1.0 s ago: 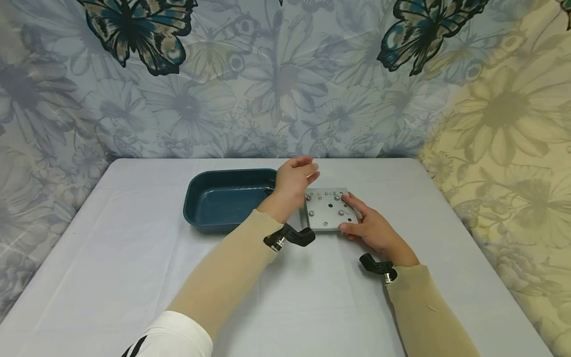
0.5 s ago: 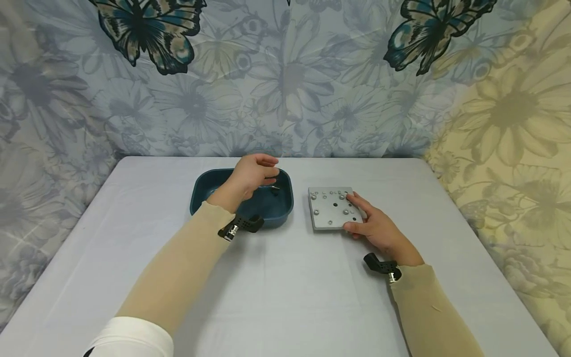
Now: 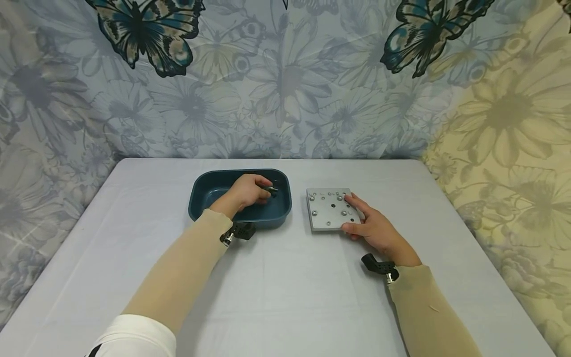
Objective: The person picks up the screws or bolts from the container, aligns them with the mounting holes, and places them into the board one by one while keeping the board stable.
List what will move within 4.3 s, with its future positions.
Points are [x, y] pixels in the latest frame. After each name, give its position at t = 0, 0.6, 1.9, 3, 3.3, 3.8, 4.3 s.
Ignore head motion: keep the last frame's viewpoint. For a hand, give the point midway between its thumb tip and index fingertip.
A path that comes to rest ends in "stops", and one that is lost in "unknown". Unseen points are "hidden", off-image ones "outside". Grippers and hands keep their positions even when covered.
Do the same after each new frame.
black screw: [270, 188] [272, 194] [272, 200] [274, 182] [281, 184] [305, 187] [328, 190]
left hand: [279, 191] [281, 196] [285, 206] [281, 177] [290, 177] [315, 180] [340, 183]

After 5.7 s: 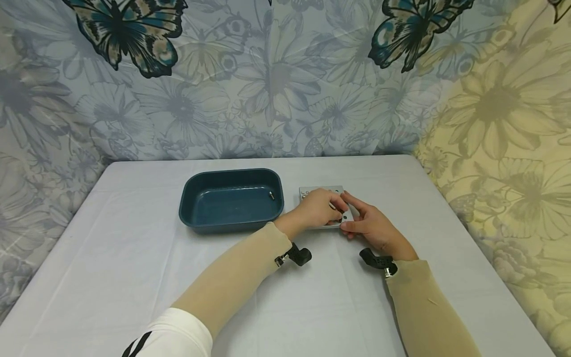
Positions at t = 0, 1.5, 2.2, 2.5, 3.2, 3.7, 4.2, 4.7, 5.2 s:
black screw: [336, 209] [340, 219] stops
left hand: [352, 214] [350, 218] [329, 172] [294, 151] [278, 191] [281, 201] [281, 204] [278, 201] [277, 197]

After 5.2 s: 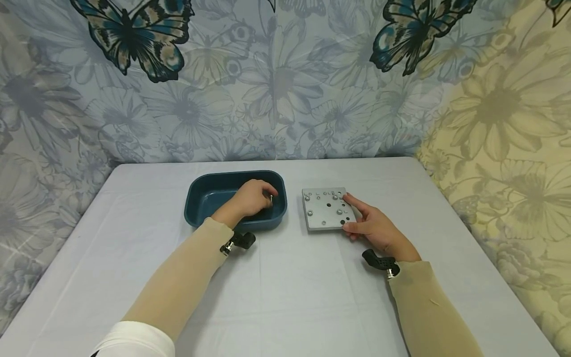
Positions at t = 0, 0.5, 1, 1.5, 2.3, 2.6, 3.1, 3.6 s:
silver screw: [270, 198] [276, 186] [291, 184] [315, 189] [327, 200] stops
left hand: [280, 199] [286, 186] [302, 184] [325, 188] [338, 198] [340, 199] [339, 200] [340, 194]

